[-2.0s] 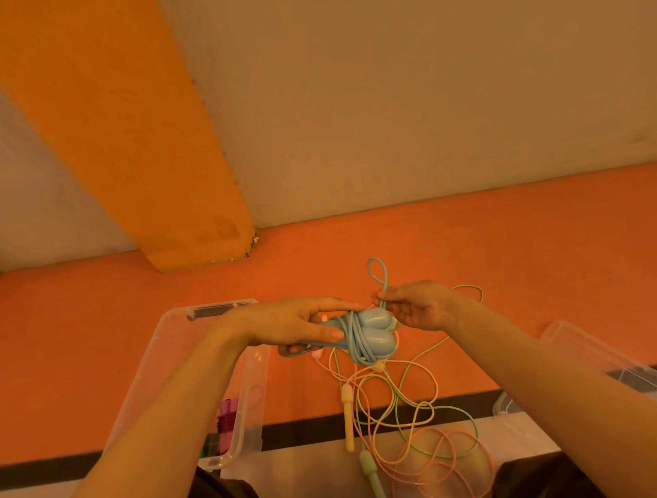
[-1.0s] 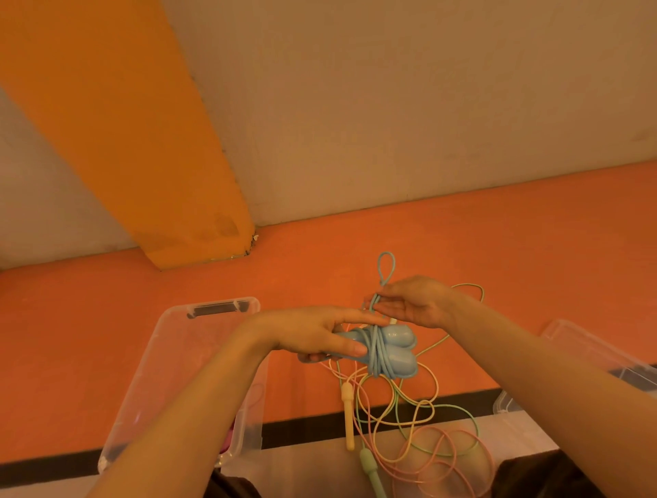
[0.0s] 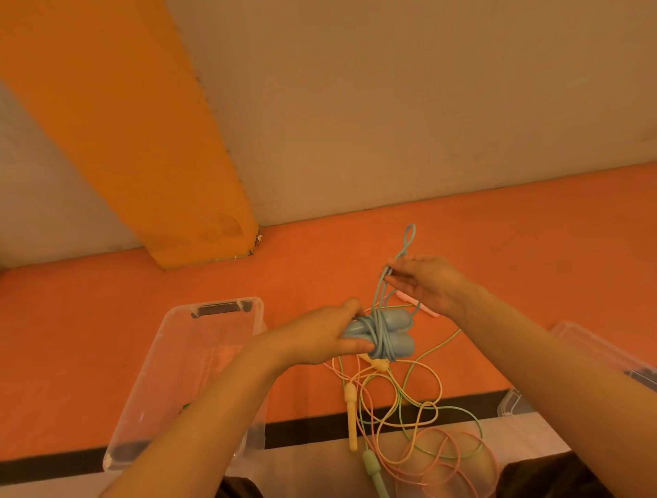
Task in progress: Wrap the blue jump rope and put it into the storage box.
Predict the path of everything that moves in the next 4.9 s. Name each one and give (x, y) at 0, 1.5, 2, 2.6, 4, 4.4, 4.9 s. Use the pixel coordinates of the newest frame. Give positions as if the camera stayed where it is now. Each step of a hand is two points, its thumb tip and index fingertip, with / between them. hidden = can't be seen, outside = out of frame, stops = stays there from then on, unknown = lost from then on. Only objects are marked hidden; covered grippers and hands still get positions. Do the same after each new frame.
blue jump rope: (380, 334) (382, 317) (375, 312) (355, 293) (345, 295) (342, 293) (341, 291)
left hand: (373, 345)/(363, 318) (372, 328)/(362, 306) (369, 323)/(355, 299) (349, 299)/(344, 273) (337, 300)/(331, 279) stops
right hand: (386, 265)/(394, 263) (368, 251)/(371, 249) (366, 249)/(369, 247) (362, 259)/(370, 255) (379, 290)/(398, 270) (391, 313)/(408, 307) (352, 319)/(358, 297)

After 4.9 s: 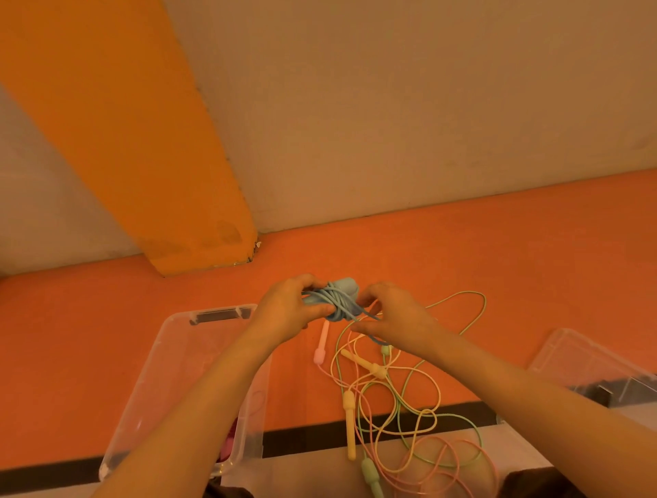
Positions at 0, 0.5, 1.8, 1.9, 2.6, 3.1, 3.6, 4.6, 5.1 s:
blue jump rope: (338, 299) (332, 288) (295, 272) (295, 272) (282, 270) (276, 268) (302, 269) (328, 278) (328, 275)
left hand: (331, 306)/(326, 286) (327, 294)/(319, 277) (292, 276)/(283, 263) (292, 275)/(283, 263) (280, 274)/(270, 262) (274, 270)/(263, 257) (300, 274)/(292, 256) (324, 286)/(316, 266) (318, 279)/(315, 263)
right hand: (349, 326)/(355, 305) (355, 321)/(356, 320) (363, 329)/(356, 336) (363, 329)/(358, 337) (382, 351)/(379, 350) (394, 352)/(392, 353) (388, 363)/(385, 355) (340, 314)/(337, 322) (361, 333)/(355, 330)

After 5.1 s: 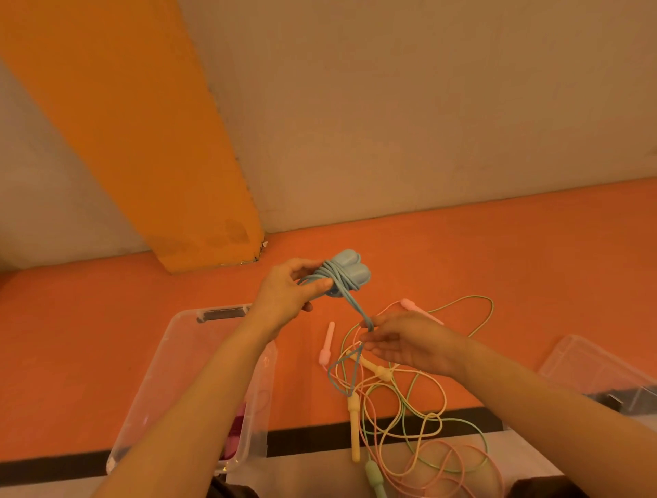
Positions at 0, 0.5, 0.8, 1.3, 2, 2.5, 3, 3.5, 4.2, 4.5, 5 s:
blue jump rope: (338, 275) (354, 290) (357, 293) (359, 300) (362, 306) (359, 317) (361, 328) (370, 363) (393, 392) (392, 397) (396, 354)
left hand: (329, 280)/(325, 263) (342, 294)/(340, 275) (344, 295)/(344, 277) (347, 301)/(347, 282) (350, 309)/(357, 283) (343, 319)/(354, 294) (349, 332)/(364, 304) (356, 358)/(378, 333) (379, 385)/(401, 361) (380, 390)/(397, 367) (385, 359)/(394, 326)
right hand: (370, 334)/(364, 331) (383, 317)/(390, 313) (392, 307)/(394, 305) (400, 303)/(403, 300) (392, 348)/(396, 348) (405, 326)/(405, 324) (402, 324)/(403, 321) (398, 319)/(401, 305) (392, 307)/(395, 306) (387, 306)/(390, 303) (383, 265)/(385, 263)

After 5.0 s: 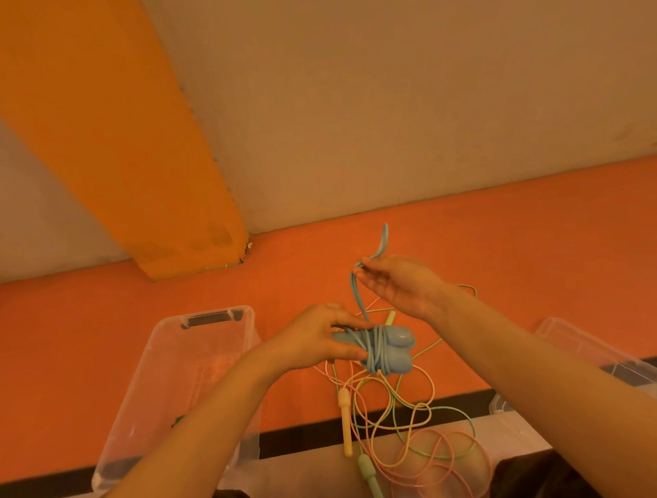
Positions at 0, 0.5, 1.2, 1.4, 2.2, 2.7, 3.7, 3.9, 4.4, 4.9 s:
blue jump rope: (377, 348) (360, 328) (321, 295) (317, 295) (322, 300) (325, 289) (340, 295) stops
left hand: (366, 354)/(374, 321) (352, 330)/(332, 275) (318, 297)/(307, 280) (317, 296)/(305, 280) (323, 300)/(312, 285) (319, 290)/(309, 279) (327, 296)/(317, 297) (325, 291)/(316, 291) (328, 310)/(330, 299) (327, 308)/(328, 301)
right hand: (361, 261)/(362, 259) (348, 264)/(347, 264) (336, 293)/(333, 283) (330, 306)/(322, 289) (332, 293)/(328, 308) (332, 322)/(352, 299) (344, 313)/(349, 280) (340, 312)/(345, 280) (344, 312)/(345, 287) (342, 309)/(357, 296)

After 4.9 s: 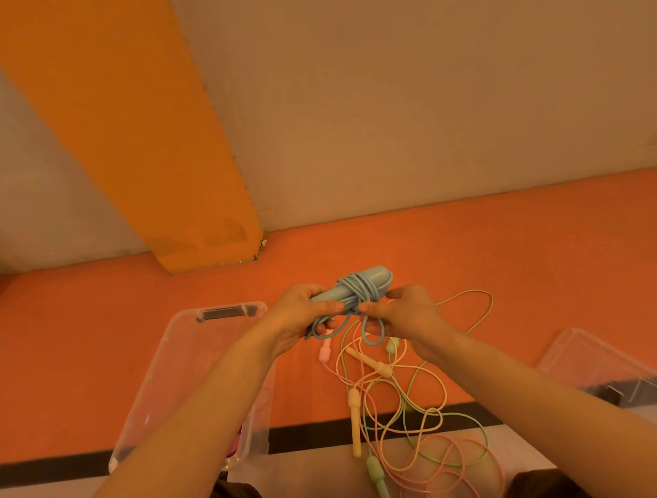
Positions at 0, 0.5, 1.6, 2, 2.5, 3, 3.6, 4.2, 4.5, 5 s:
left hand: (343, 307)/(344, 301) (343, 305)/(340, 298) (347, 297)/(348, 294) (348, 295)/(350, 292) (348, 294)/(350, 290) (346, 292)/(354, 294) (347, 313)/(344, 295) stops
right hand: (358, 309)/(374, 296) (360, 311)/(374, 306) (353, 299)/(343, 304) (354, 296)/(340, 303) (354, 296)/(344, 302) (355, 297)/(347, 305) (351, 304)/(345, 316) (352, 309)/(350, 322) (357, 312)/(362, 326) (360, 325)/(352, 319)

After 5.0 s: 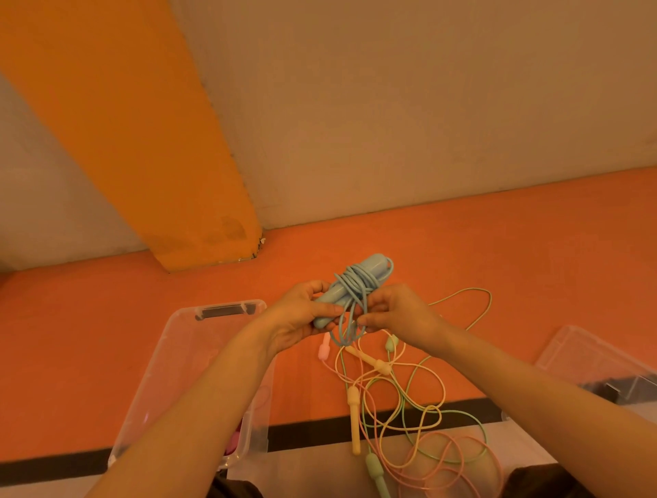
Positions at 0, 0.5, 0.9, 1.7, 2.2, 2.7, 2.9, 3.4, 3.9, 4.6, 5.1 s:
blue jump rope: (356, 283) (355, 284) (357, 285) (350, 285) (348, 281) (348, 271) (346, 266) (345, 264) (338, 265) (337, 271) (343, 275)
left hand: (345, 312)/(345, 292) (344, 311)/(344, 293) (343, 312)/(342, 295) (336, 310)/(339, 293) (332, 306)/(336, 289) (335, 299)/(333, 284) (333, 294)/(332, 281) (326, 287)/(327, 272) (318, 285)/(318, 278) (320, 290)/(314, 289) (317, 292)/(308, 294)
right hand: (360, 323)/(352, 317) (351, 321)/(344, 313) (349, 324)/(344, 316) (358, 339)/(346, 317) (366, 334)/(349, 314) (367, 318)/(367, 317) (372, 315)/(368, 306) (399, 300)/(373, 273) (395, 294)/(380, 291) (361, 286)/(370, 291) (389, 255)/(379, 271)

